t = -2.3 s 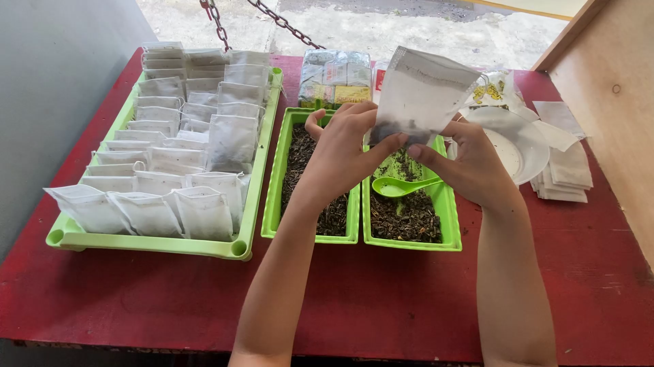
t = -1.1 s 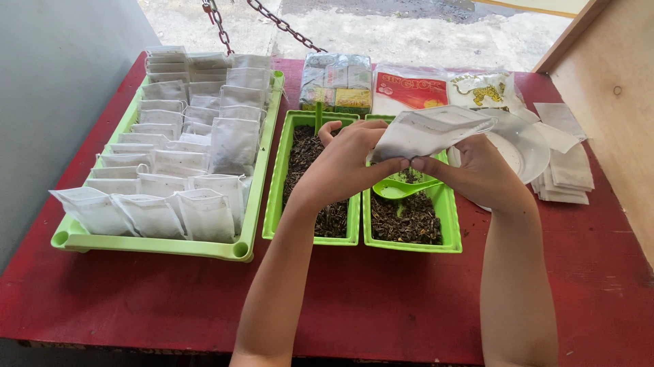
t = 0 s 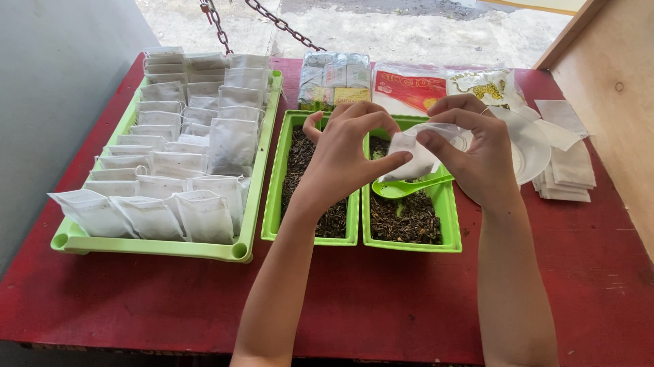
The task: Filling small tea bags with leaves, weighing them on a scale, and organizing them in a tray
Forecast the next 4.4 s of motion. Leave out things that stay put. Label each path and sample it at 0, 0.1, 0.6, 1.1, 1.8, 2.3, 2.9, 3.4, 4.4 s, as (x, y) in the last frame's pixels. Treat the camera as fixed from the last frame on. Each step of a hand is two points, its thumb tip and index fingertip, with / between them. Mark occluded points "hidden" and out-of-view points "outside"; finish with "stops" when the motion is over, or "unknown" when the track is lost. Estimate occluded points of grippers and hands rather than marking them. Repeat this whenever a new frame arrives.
white drawstring tea bag: (417, 151) (418, 153) (398, 146) (393, 148) (399, 157) (393, 146) (392, 156) (391, 167) (393, 168)
left hand: (408, 156)/(397, 138) (412, 160)/(400, 134) (383, 133)/(386, 127) (389, 136)/(392, 129) (404, 141)/(403, 139) (386, 131)/(389, 128) (406, 153)/(401, 131) (409, 150)/(395, 146) (400, 147)/(395, 145)
right hand: (416, 135)/(425, 129) (413, 136)/(425, 128) (434, 132)/(407, 124) (405, 148)/(407, 133) (405, 144)/(413, 135) (411, 141)/(415, 130) (408, 142)/(410, 137) (407, 146)/(407, 142) (407, 147)/(406, 144)

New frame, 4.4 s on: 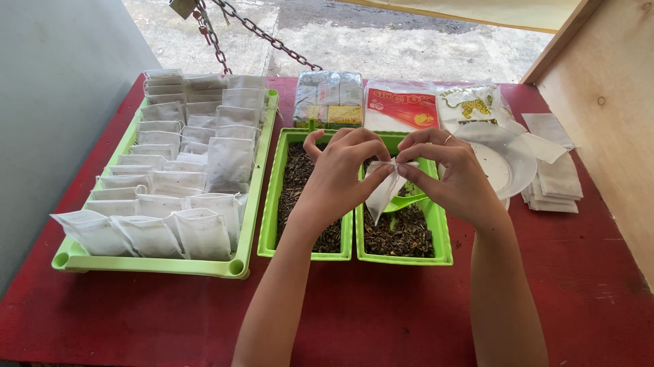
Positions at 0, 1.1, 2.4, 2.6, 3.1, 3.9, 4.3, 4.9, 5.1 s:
white drawstring tea bag: (383, 188) (391, 169) (377, 161) (375, 160) (372, 159) (371, 161) (364, 165) (383, 153) (378, 148)
green plastic spoon: (405, 202) (405, 202) (400, 203) (397, 192) (399, 178) (421, 185) (439, 154) (421, 136) (423, 132)
left hand: (389, 168)/(384, 165) (386, 196)/(379, 180) (354, 183)/(352, 171) (352, 180)/(352, 169) (350, 180)/(350, 168) (353, 184)/(345, 166) (343, 183)/(339, 175) (387, 177)/(366, 179) (380, 169)/(359, 174)
right hand: (396, 168)/(395, 164) (413, 158)/(417, 153) (421, 203)/(427, 201) (411, 181)/(418, 178) (414, 163)/(415, 159) (439, 152)/(443, 161) (481, 123)/(480, 131) (453, 139)/(448, 139) (460, 144)/(455, 135)

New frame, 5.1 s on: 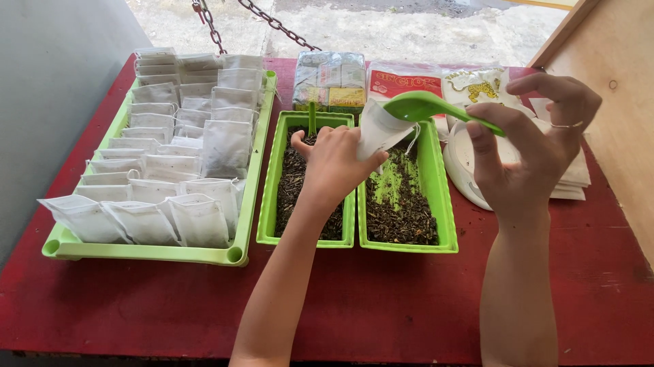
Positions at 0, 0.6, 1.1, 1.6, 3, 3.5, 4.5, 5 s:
white drawstring tea bag: (381, 129) (378, 120) (380, 120) (388, 121) (412, 123) (418, 148) (420, 143) (428, 131)
green plastic spoon: (434, 107) (416, 166) (418, 200) (413, 205) stops
left hand: (384, 152)/(361, 158) (377, 144)/(352, 142) (378, 145)/(355, 139) (388, 147)/(365, 152) (403, 165)/(391, 156) (398, 164)/(391, 148) (400, 163)/(397, 144) (397, 163)/(400, 152)
right hand: (474, 120)/(468, 112) (440, 138)/(445, 138) (446, 184)/(456, 191) (412, 163)/(413, 149) (407, 146)/(415, 142) (403, 157)/(405, 145) (409, 147)/(413, 135) (416, 145)/(412, 135)

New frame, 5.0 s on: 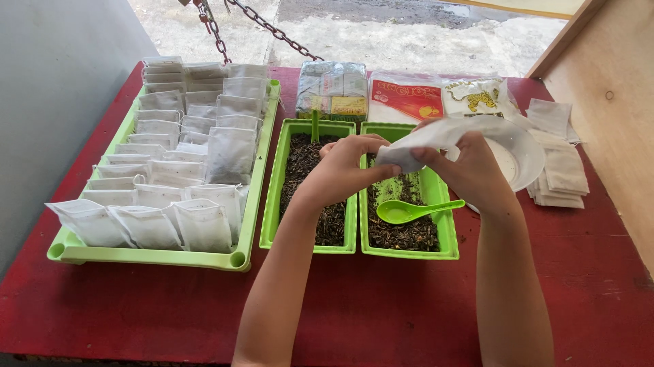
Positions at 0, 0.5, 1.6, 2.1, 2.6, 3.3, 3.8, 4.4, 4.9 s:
white drawstring tea bag: (429, 140) (405, 128) (416, 149) (418, 155) (413, 160) (415, 161) (419, 165) (396, 168) (406, 172)
left hand: (399, 170)/(402, 159) (398, 165)/(392, 157) (401, 159)/(395, 157) (400, 179)/(404, 165) (402, 191)/(398, 179) (405, 151)/(399, 134) (412, 148)/(408, 145) (390, 139)/(381, 149) (426, 211)/(420, 157)
right hand: (418, 153)/(414, 143) (398, 166)/(402, 152) (408, 170)/(405, 157) (405, 175)/(406, 159) (416, 157)/(420, 151) (412, 154)/(417, 147) (395, 154)/(419, 154) (415, 145)/(422, 145) (417, 165)/(430, 156)

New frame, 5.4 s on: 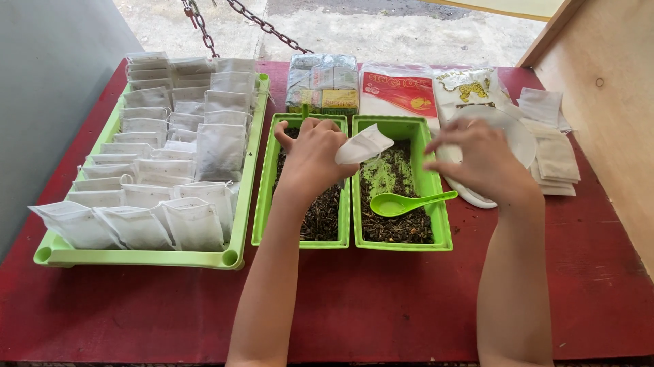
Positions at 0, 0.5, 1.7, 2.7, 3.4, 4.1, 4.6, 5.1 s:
white drawstring tea bag: (362, 147) (364, 146) (367, 152) (376, 152) (355, 139) (374, 144) (385, 159) (402, 126)
green plastic spoon: (408, 204) (404, 199) (415, 177) (429, 117) (383, 186) (401, 207) stops
left hand: (356, 169)/(343, 152) (355, 168)/(343, 156) (355, 171)/(347, 158) (385, 171)/(363, 175) (368, 156)/(343, 156) (382, 164)/(358, 157) (370, 144)/(371, 140) (396, 158)/(375, 126)
right hand: (424, 167)/(429, 157) (413, 199)/(426, 194) (422, 163)/(429, 165) (450, 118)/(459, 111) (390, 171)/(395, 172) (376, 146)/(391, 145) (420, 133)/(419, 128) (394, 141)/(395, 128)

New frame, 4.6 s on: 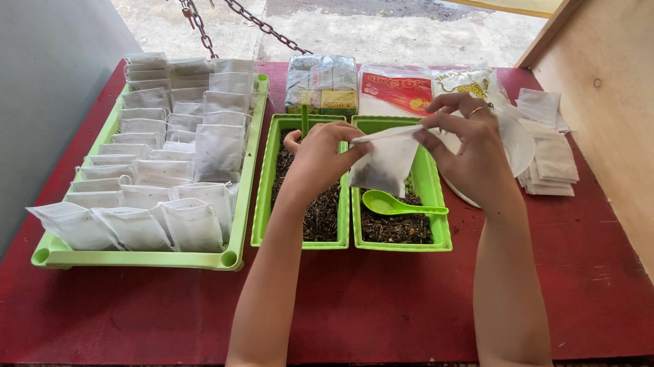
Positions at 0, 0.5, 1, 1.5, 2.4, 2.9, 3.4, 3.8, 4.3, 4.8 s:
white drawstring tea bag: (384, 160) (401, 128) (401, 121) (391, 127) (394, 129) (398, 127) (483, 116) (497, 123) (488, 124) (488, 124)
left hand: (370, 145)/(370, 141) (395, 159)/(374, 127) (371, 153)/(378, 148) (388, 147)/(384, 141) (374, 141)/(370, 138) (378, 139)/(374, 138) (459, 113)/(455, 112) (476, 116)/(477, 116) (471, 120)/(467, 103) (466, 116)/(465, 105)
right hand: (419, 134)/(418, 129) (394, 142)/(394, 129) (399, 152)/(396, 140) (397, 159)/(395, 146) (395, 140)/(399, 128) (402, 130)/(403, 118) (499, 117)/(506, 110) (520, 130)/(527, 128) (533, 142)/(535, 134) (542, 143)/(544, 137)

